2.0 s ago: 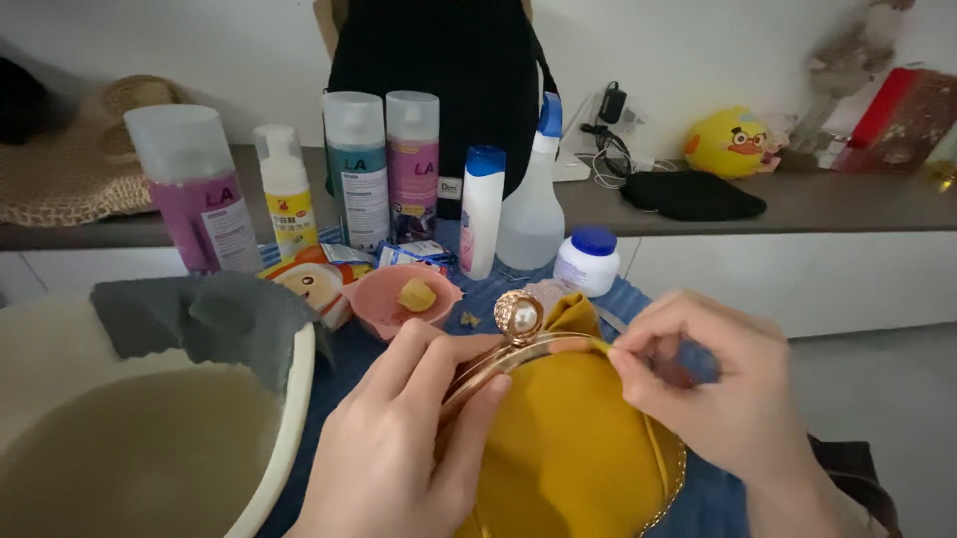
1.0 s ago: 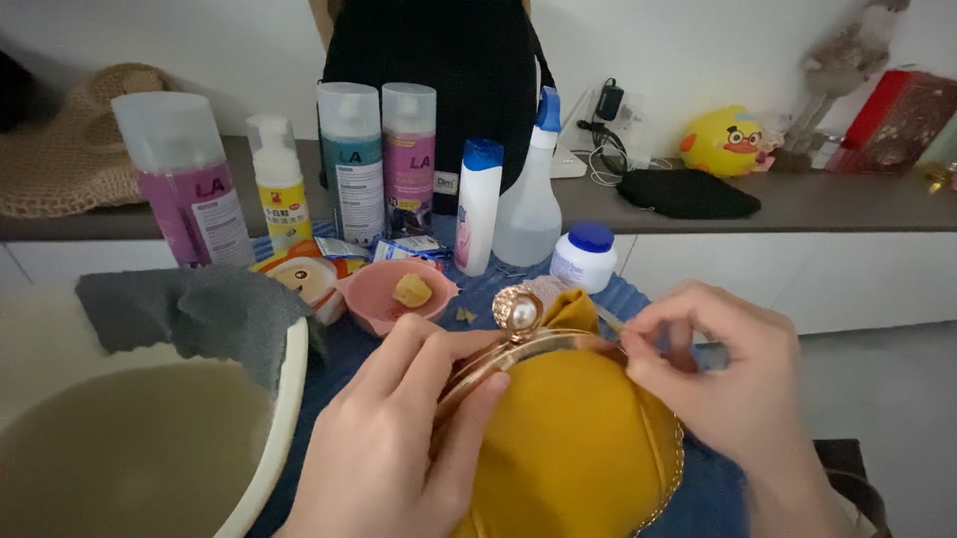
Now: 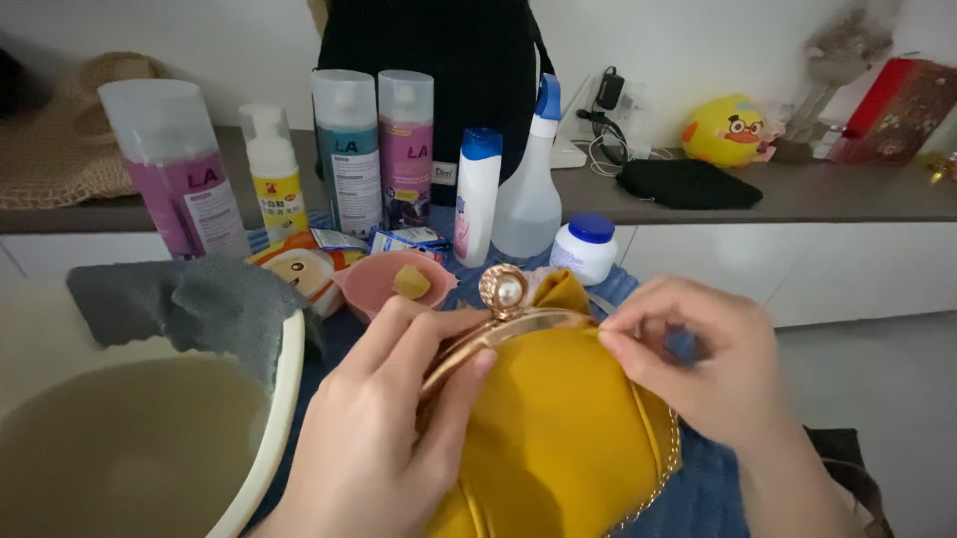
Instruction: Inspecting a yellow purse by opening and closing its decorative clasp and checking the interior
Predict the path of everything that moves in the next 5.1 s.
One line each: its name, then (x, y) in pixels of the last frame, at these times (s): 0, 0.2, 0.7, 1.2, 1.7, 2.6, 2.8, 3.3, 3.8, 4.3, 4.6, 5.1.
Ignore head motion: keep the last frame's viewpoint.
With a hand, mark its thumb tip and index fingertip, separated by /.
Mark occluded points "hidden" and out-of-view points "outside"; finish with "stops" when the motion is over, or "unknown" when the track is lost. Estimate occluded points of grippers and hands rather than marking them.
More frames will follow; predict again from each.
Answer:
yellow purse with pearl clasp: (544, 418) (532, 414) (509, 394) (519, 397) (524, 402) (526, 402) (526, 402) (526, 401) (524, 400) (530, 400) (555, 406) (523, 391)
small yellow cleaning scrap: (595, 330) (594, 319) (535, 284) (602, 266) (587, 308) (608, 317) (603, 319) (608, 323) (618, 329) (623, 337) (634, 296) (583, 237)
left hand: (483, 358)/(485, 316) (464, 344)/(467, 302) (437, 325)/(443, 287) (457, 338)/(455, 292) (467, 344)/(467, 298) (472, 349)/(471, 301) (472, 351)/(472, 301) (472, 350)/(472, 299) (472, 350)/(471, 301) (493, 366)/(477, 308) (502, 368)/(499, 333) (494, 335)/(503, 303)
right hand: (608, 335)/(611, 337) (604, 321)/(606, 326) (549, 286)/(545, 286) (607, 270)/(608, 271) (598, 299)/(599, 305) (617, 332)/(617, 329) (615, 327)/(620, 328) (621, 332)/(629, 336) (626, 341)/(635, 347) (632, 349)/(637, 351) (649, 298)/(648, 301) (600, 237)/(596, 240)

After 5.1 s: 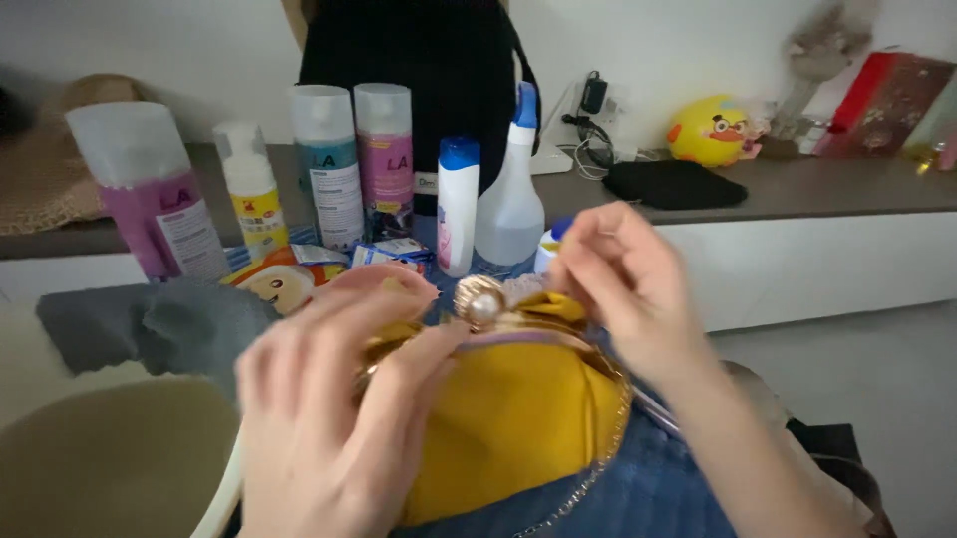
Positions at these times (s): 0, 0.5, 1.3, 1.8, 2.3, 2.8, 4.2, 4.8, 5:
yellow purse with pearl clasp: (486, 411) (452, 417) (446, 400) (444, 403) (442, 410) stops
small yellow cleaning scrap: (553, 248) (555, 231) (574, 366) (590, 369) (579, 401) (585, 393) (580, 390) (563, 373) (548, 363)
left hand: (456, 355)/(464, 322) (552, 467)/(598, 410) (537, 430)/(561, 411) (576, 481)/(571, 380) (550, 434)/(573, 415) (549, 448)/(576, 426) (546, 449)/(566, 431) stops
right hand: (570, 248)/(566, 250) (574, 238)/(566, 256) (602, 377)/(587, 362) (618, 385)/(612, 363) (608, 402)/(595, 391) (606, 405)/(598, 394) (603, 404)/(599, 391) (584, 388)/(581, 375) (568, 372)/(569, 358)

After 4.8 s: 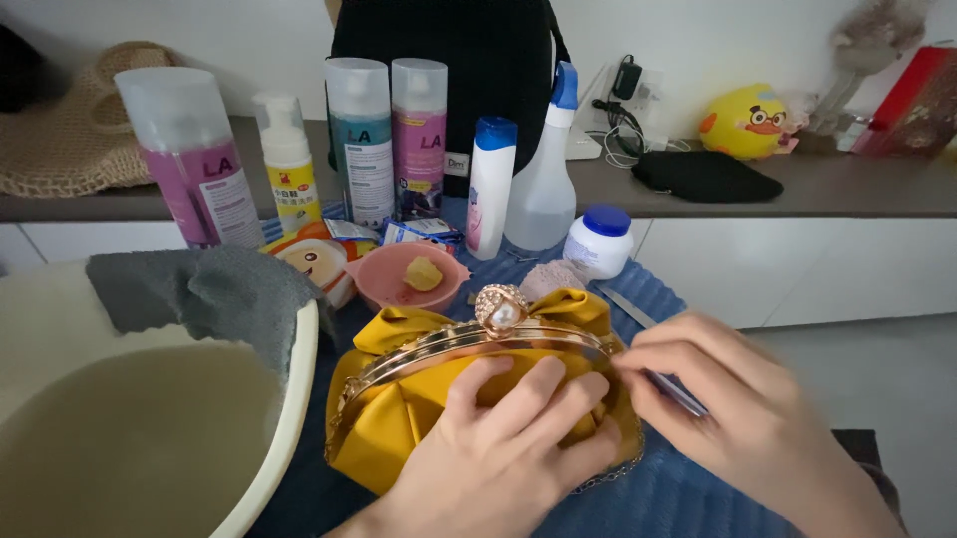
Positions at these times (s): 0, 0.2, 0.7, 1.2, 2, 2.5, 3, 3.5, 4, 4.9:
yellow purse with pearl clasp: (481, 395) (482, 394) (480, 398) (475, 398) (455, 422) (475, 487) (572, 482) (602, 481) (584, 497) (546, 509)
small yellow cleaning scrap: (607, 360) (596, 349) (606, 358) (514, 335) (430, 249) (541, 296) (712, 442) (677, 283) (669, 381) (697, 305)
left hand: (589, 440)/(607, 422) (588, 439)/(606, 420) (589, 445)/(604, 426) (603, 453)/(616, 423) (589, 499)/(618, 483) outside/(506, 497) (535, 413)/(488, 290) (574, 443)/(512, 399) (557, 462)/(512, 460) (571, 465)/(506, 454)
right hand: (629, 377)/(627, 364) (616, 360)/(618, 346) (627, 367)/(630, 358) (548, 351)/(533, 319) (451, 251)/(433, 274) (539, 264)/(540, 287) (617, 406)/(665, 415) (692, 267)/(673, 292) (713, 382)/(702, 373) (729, 327)/(746, 314)

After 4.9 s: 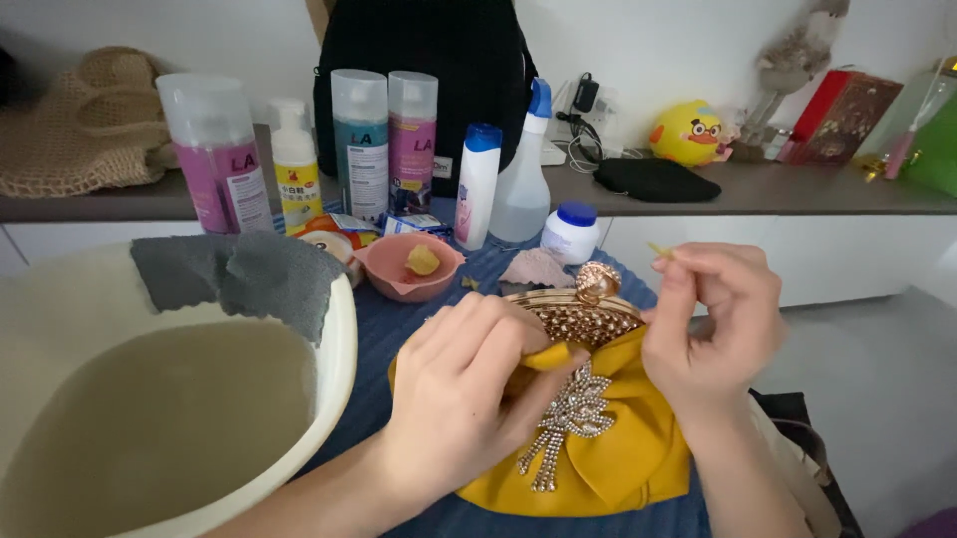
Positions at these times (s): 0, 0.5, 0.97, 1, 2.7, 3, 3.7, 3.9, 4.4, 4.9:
yellow purse with pearl clasp: (561, 396) (563, 404) (540, 401) (539, 401) hidden (549, 418) (521, 399) (508, 390) (509, 385) (516, 384)
small yellow cleaning scrap: (658, 251) (717, 292) (697, 286) (697, 287) hidden hidden hidden hidden hidden (543, 324)
left hand: (581, 352)/(535, 350) (607, 391)/(556, 387) (626, 417)/(629, 395) (627, 416)/(630, 395) unknown
right hand: (680, 265)/(691, 254) (734, 303)/(745, 301) (707, 296)/(724, 287) (705, 293)/(720, 287) (445, 331)/(475, 341) (458, 304)/(495, 335) (496, 321)/(526, 341) (497, 311)/(520, 341) (523, 319)/(556, 338) (566, 325)/(573, 327)

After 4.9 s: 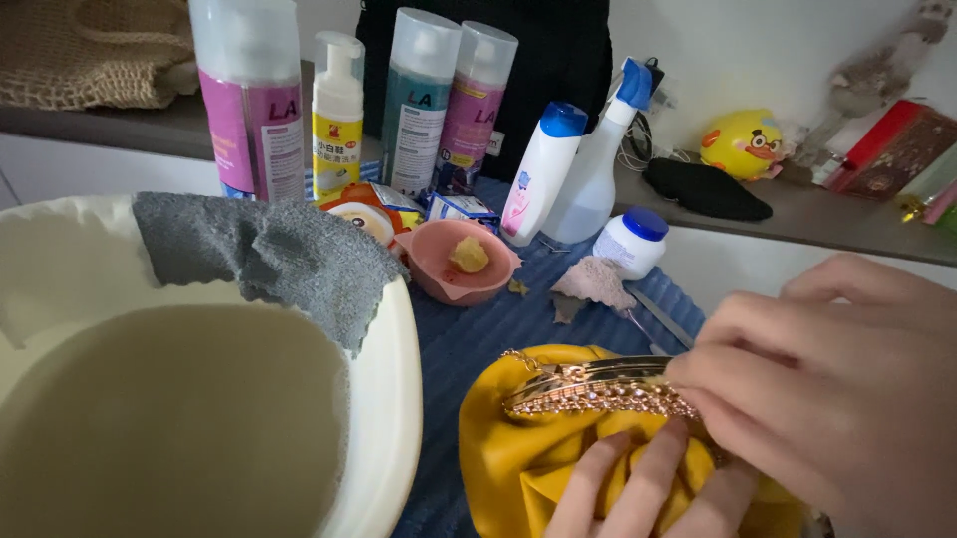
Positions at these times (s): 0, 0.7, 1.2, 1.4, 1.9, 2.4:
yellow purse with pearl clasp: (625, 456) (641, 454) (638, 454) (644, 451) stops
small yellow cleaning scrap: (662, 380) (693, 385) (687, 388) (697, 386) (757, 407) (714, 396)
right hand: (707, 394)/(699, 389) (754, 436)/(723, 391) (747, 460)/(711, 388) (760, 474)/(714, 395) (821, 419)/(778, 403) (776, 470)/(739, 397)

